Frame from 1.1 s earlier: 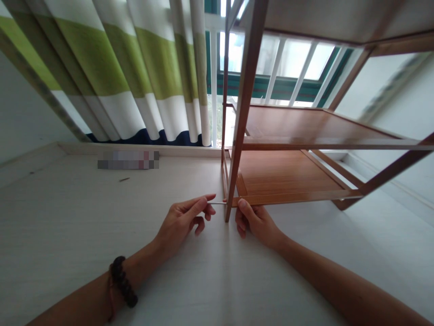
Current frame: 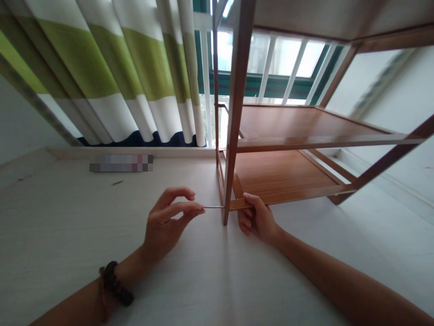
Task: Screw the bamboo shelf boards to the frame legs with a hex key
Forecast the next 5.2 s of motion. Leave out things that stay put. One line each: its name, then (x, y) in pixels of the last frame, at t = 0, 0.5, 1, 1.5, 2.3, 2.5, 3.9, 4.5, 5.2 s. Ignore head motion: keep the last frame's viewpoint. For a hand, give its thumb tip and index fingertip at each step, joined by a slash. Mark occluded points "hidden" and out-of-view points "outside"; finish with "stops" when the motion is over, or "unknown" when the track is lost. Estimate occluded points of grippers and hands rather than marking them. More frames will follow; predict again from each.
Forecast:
L-shaped metal hex key: (210, 207) (207, 200) (206, 199) (209, 203) (208, 201) (207, 201) (212, 203) stops
left hand: (201, 213)/(201, 208) (195, 198)/(202, 197) (200, 205)/(201, 196) (200, 211)/(199, 209) (200, 202)/(198, 194) (199, 206)/(195, 200) (207, 209)/(205, 205) (206, 204)/(206, 202) (205, 204)/(202, 218)
right hand: (246, 192)/(252, 214) (245, 187)/(245, 207) (244, 190)/(244, 207) stops

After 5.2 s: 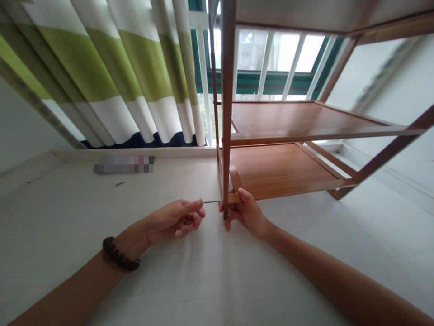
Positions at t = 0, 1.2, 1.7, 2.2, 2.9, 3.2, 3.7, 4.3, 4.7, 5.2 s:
left hand: (203, 202)/(201, 217) (204, 198)/(200, 217) (208, 203)/(216, 209) (209, 202)/(212, 210) (211, 206)/(217, 201) (205, 201)/(220, 200) (207, 198)/(204, 221) (207, 200)/(214, 196) (206, 204)/(212, 203) (206, 207)/(211, 201)

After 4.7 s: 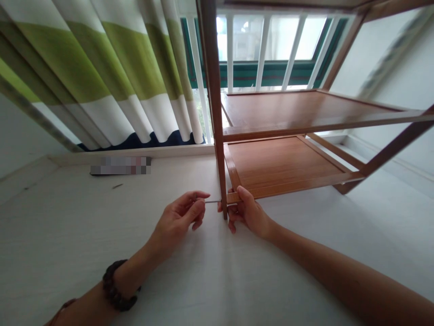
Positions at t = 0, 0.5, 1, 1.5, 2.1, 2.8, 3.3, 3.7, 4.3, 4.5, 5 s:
left hand: (204, 205)/(210, 203) (204, 208)/(209, 201) (199, 209)/(210, 191) (197, 202)/(215, 196) (199, 205)/(211, 201) (197, 206)/(181, 228) (197, 201)/(184, 222) (200, 202)/(200, 212) (200, 212)/(208, 198) (194, 208)/(210, 197) (194, 205)/(202, 213)

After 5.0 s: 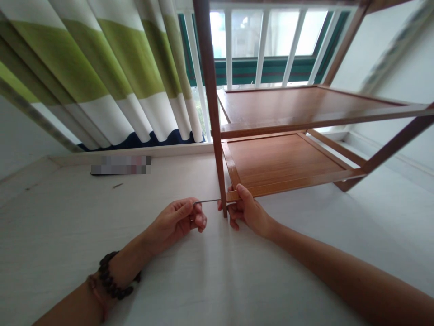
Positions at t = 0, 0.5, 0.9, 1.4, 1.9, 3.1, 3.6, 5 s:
left hand: (194, 204)/(201, 211) (195, 210)/(204, 197) (196, 203)/(205, 197) (201, 202)/(204, 208) (207, 219)/(219, 209) (200, 202)/(205, 204) (200, 202)/(204, 204) (198, 208)/(211, 199)
right hand: (238, 184)/(225, 203) (239, 184)/(225, 203) (239, 184)/(226, 202) (239, 184)/(226, 201) (240, 185)/(226, 203) (240, 184)/(226, 200) (243, 186)/(231, 192) (239, 189)/(231, 196)

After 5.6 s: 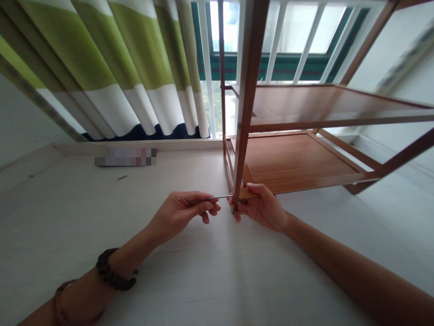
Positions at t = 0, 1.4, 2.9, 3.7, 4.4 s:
left hand: (211, 204)/(218, 202) (208, 199)/(217, 197) (207, 200)/(220, 194) (216, 195)/(222, 199) (208, 205)/(225, 195)

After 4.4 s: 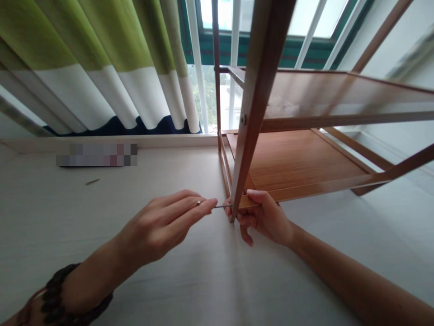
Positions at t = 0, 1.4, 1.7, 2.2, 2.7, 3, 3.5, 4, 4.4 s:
left hand: (199, 220)/(220, 209) (205, 211)/(201, 220) (205, 211)/(209, 213) (199, 199)/(205, 225) (204, 210)/(201, 213) (205, 213)/(204, 223) (213, 209)/(207, 229) (210, 207)/(207, 219) (207, 202)/(214, 223)

